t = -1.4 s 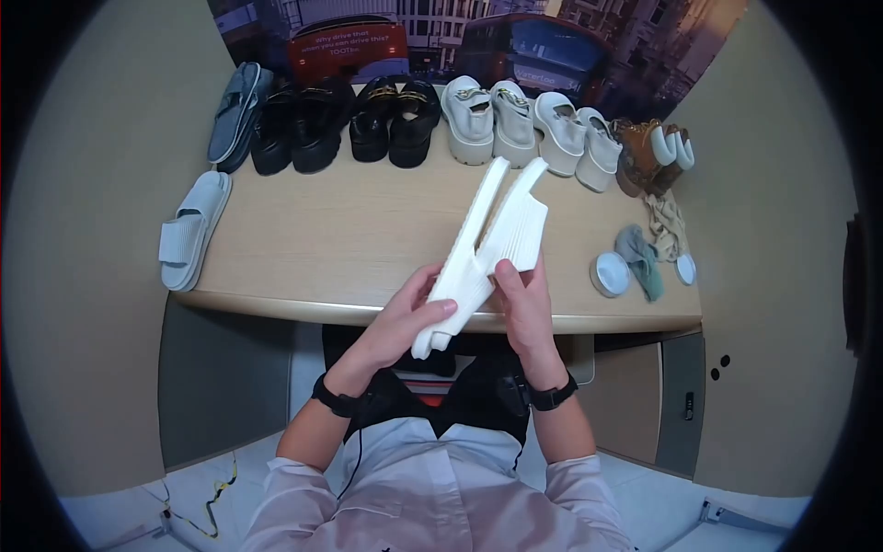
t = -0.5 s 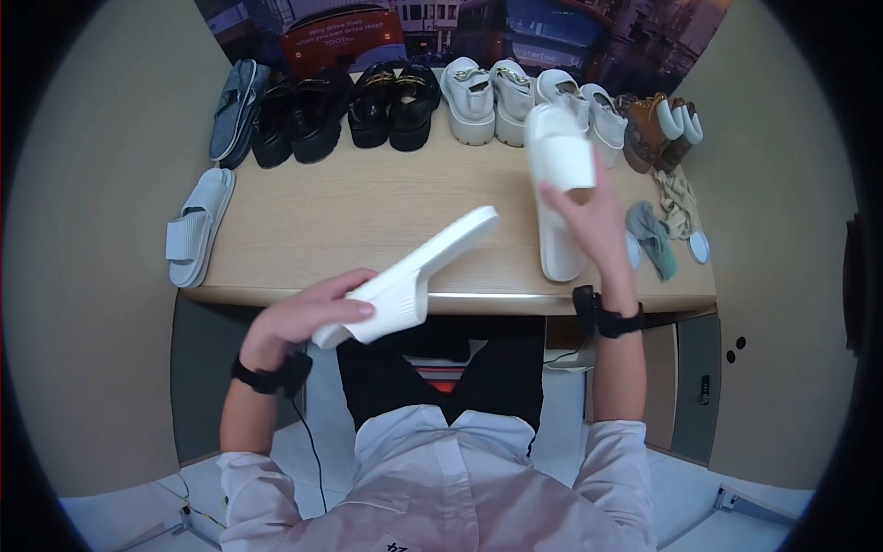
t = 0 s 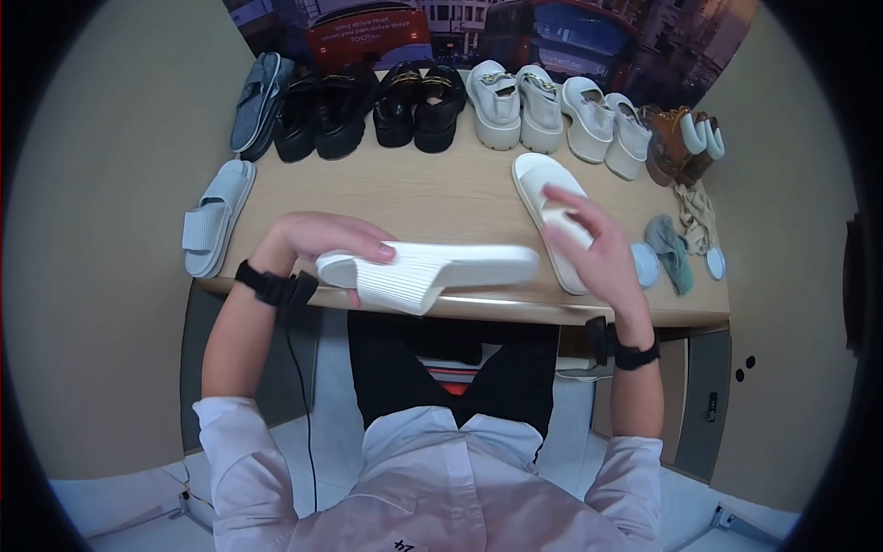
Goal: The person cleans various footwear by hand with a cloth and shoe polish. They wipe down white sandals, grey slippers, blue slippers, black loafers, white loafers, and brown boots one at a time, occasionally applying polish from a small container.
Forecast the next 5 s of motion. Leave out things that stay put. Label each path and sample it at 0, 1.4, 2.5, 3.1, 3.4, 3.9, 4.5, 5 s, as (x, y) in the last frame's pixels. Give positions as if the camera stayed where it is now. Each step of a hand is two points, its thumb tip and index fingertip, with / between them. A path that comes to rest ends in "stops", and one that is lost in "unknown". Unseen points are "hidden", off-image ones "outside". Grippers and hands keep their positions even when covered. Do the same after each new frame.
white slide sandal: (425, 272) (438, 233) (413, 240) (390, 248) (384, 247) (400, 257) (426, 263) (427, 263)
beige cloth: (697, 217) (697, 217) (722, 206) (588, 188) (543, 192) (531, 212) (475, 230) (453, 221)
left hand: (391, 248)/(403, 263) (376, 207)/(441, 195) (355, 227)/(419, 211) (330, 237)/(396, 218) (323, 238)/(392, 217) (338, 239)/(410, 223) (382, 236)/(434, 226) (388, 242)/(439, 221)
right hand: (541, 232)/(548, 192) (705, 263)/(713, 257) (736, 203)/(737, 191) (610, 184)/(619, 140) (562, 193)/(563, 153) (546, 213)/(548, 172) (486, 254)/(483, 179) (436, 264)/(435, 217)

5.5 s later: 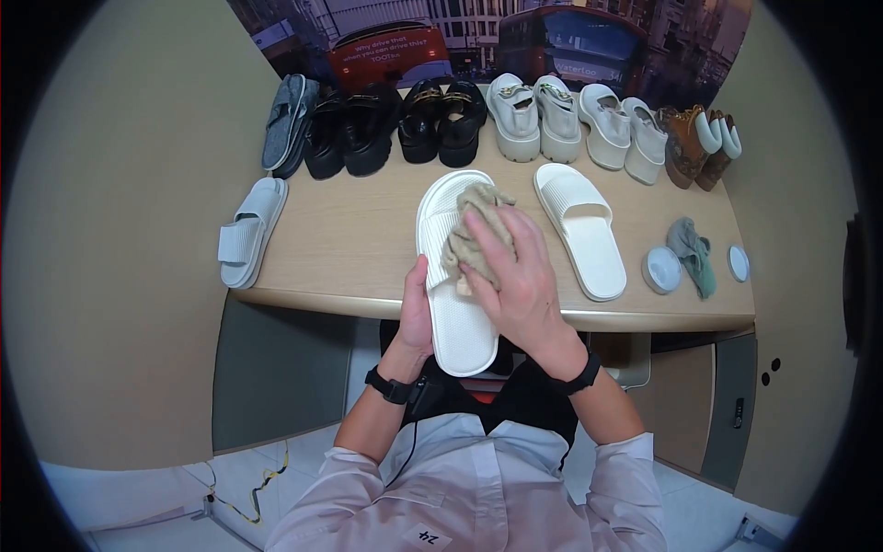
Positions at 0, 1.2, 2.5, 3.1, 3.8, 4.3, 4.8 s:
white slide sandal: (453, 276) (446, 257) (442, 264) (437, 264) (433, 246) (427, 184) (429, 196)
beige cloth: (477, 235) (452, 251) (513, 245) (494, 246) (469, 291) (452, 244) (553, 220)
left hand: (416, 255)/(466, 235) (412, 261)/(446, 237) (380, 243)/(450, 223) (373, 246)/(438, 222) (387, 228)/(441, 212) (381, 175)/(444, 167) (368, 190)/(446, 174)
right hand: (468, 268)/(471, 219) (443, 285)/(435, 242) (524, 269)/(530, 198) (503, 286)/(487, 245) (477, 295)/(476, 263) (452, 266)/(452, 229) (550, 195)/(550, 181)

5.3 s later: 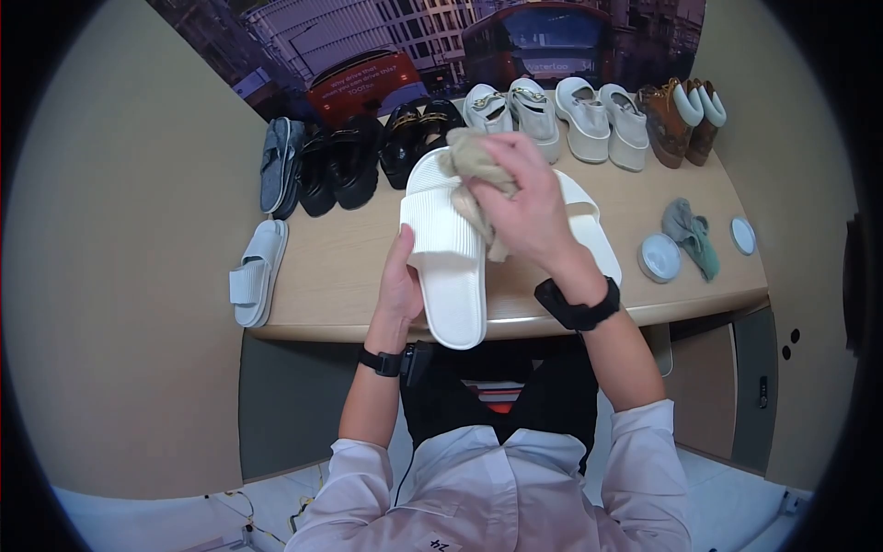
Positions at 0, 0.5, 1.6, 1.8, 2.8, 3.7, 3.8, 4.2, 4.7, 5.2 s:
white slide sandal: (446, 248) (407, 232) (452, 261) (427, 234) (432, 276) (416, 265) (413, 261) stops
white slide sandal: (586, 229) (586, 229) (586, 229) (586, 229) (586, 229) (586, 229) (586, 229) (562, 235) (549, 227) (528, 246)
beige cloth: (477, 177) (483, 290) (511, 194) (470, 228) (503, 230) (610, 250) (608, 258) (585, 233) (585, 228) (559, 236)
left hand: (408, 228)/(437, 211) (373, 220)/(392, 206) (441, 261)/(441, 255) (418, 232)/(424, 227) (381, 247)/(357, 209) (392, 234)/(378, 243) (391, 230)/(375, 240) (382, 225)/(366, 250) (476, 284)/(472, 300) (528, 293)/(520, 303)
right hand: (476, 185)/(478, 145) (478, 299)/(486, 262) (498, 198)/(509, 171) (467, 240)/(471, 196) (490, 232)/(488, 197) (602, 234)/(606, 211) (601, 243)/(605, 221) (564, 261)/(595, 213) (572, 255)/(597, 203) (549, 274)/(567, 213)

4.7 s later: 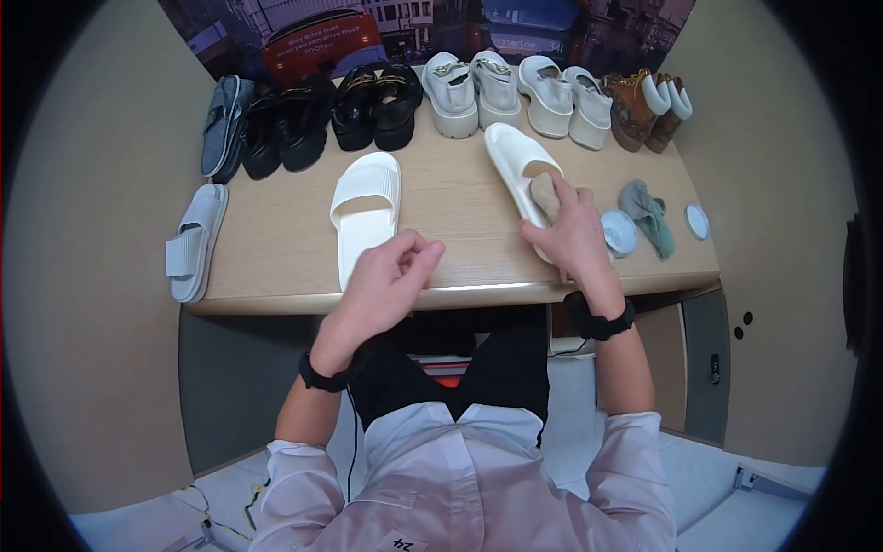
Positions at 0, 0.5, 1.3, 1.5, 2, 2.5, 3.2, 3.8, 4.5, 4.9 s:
white slide sandal: (528, 185) (505, 203) (439, 196) (442, 182) (481, 144) (506, 152) (508, 156) (470, 142) (482, 180) (473, 190)
beige cloth: (546, 197) (519, 204) (476, 236) (549, 167) (483, 161) (513, 92) (535, 111) (460, 182) (559, 141) (532, 129)
left hand: (436, 248)/(429, 265) (489, 258)/(478, 270) (403, 174)/(457, 172) (394, 168)/(453, 161) (425, 117)/(474, 121) (453, 125)/(489, 142) (413, 120)/(493, 127) (405, 120)/(467, 127) (442, 176)/(451, 153) (429, 185)/(439, 159)
right hand: (532, 224)/(559, 174) (507, 242)/(529, 181) (463, 242)/(479, 190) (549, 139)/(557, 124) (476, 172)/(480, 145) (512, 105)/(513, 76) (524, 113)/(530, 93) (463, 200)/(456, 164) (564, 107)/(565, 89) (516, 142)/(525, 112)

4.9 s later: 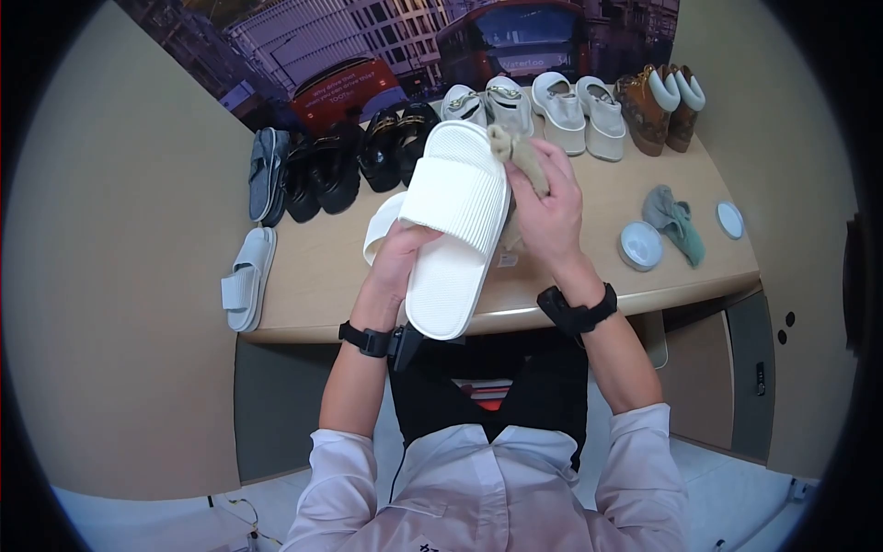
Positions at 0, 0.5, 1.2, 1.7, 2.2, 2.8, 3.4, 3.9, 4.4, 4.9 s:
white slide sandal: (454, 228) (416, 201) (483, 247) (483, 228) (459, 199) (454, 197) (482, 231) (452, 234) (454, 234) (462, 244)
beige cloth: (519, 157) (491, 248) (573, 238) (544, 156) (503, 220) (533, 241) (561, 190) (532, 250) (503, 273) (532, 286)
left hand: (436, 223)/(447, 196) (407, 183)/(417, 172) (434, 207)/(425, 173) (478, 213)/(480, 210) (441, 182)/(454, 183) (419, 190)/(445, 185) (473, 231)/(465, 221) (446, 228)/(443, 220) (445, 230)/(439, 222) (450, 236)/(447, 227)
right hand: (505, 173)/(509, 142) (490, 265)/(491, 226) (562, 201)/(550, 181) (537, 156)/(545, 124) (490, 231)/(501, 192) (534, 226)/(543, 186) (550, 185)/(560, 145) (532, 219)/(537, 201) (489, 271)/(498, 249) (533, 257)/(542, 236)

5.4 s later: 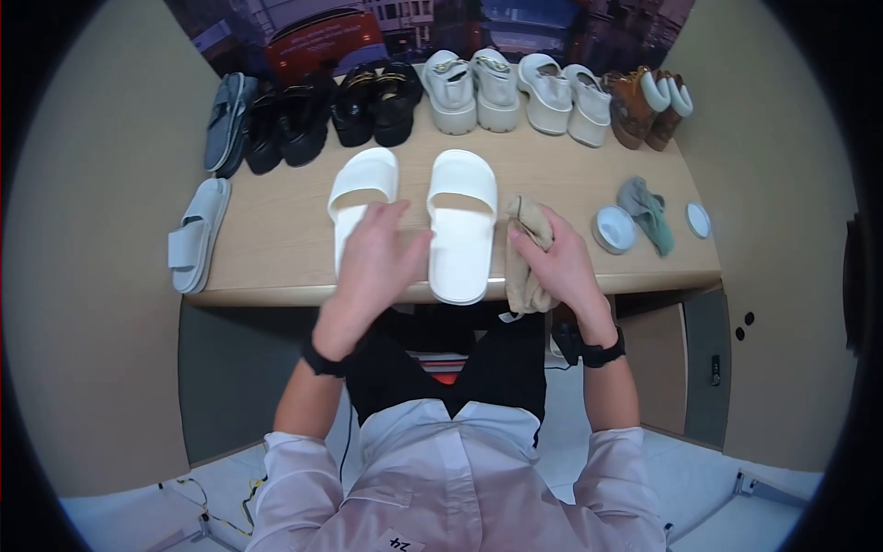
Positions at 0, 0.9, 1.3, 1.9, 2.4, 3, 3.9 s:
white slide sandal: (359, 207) (364, 223) (340, 220) (342, 229) (337, 230) (337, 226) (381, 218)
white slide sandal: (462, 225) (458, 224) (432, 159) (385, 194) (368, 197) (382, 197) (395, 219)
beige cloth: (527, 253) (519, 217) (519, 217) (519, 217) (519, 217) (519, 217) (528, 222)
left hand: (424, 235)/(403, 206) (369, 190)/(359, 161) (312, 197)/(294, 214) (332, 264)/(294, 195) (339, 265)/(314, 196) (338, 266)/(322, 198) (343, 236)/(341, 181)
right hand: (514, 232)/(523, 208) (471, 206)/(461, 156) (465, 132)/(495, 96) (396, 176)/(437, 140) (356, 188)/(396, 162) (349, 191)/(364, 190) (540, 256)/(548, 205)

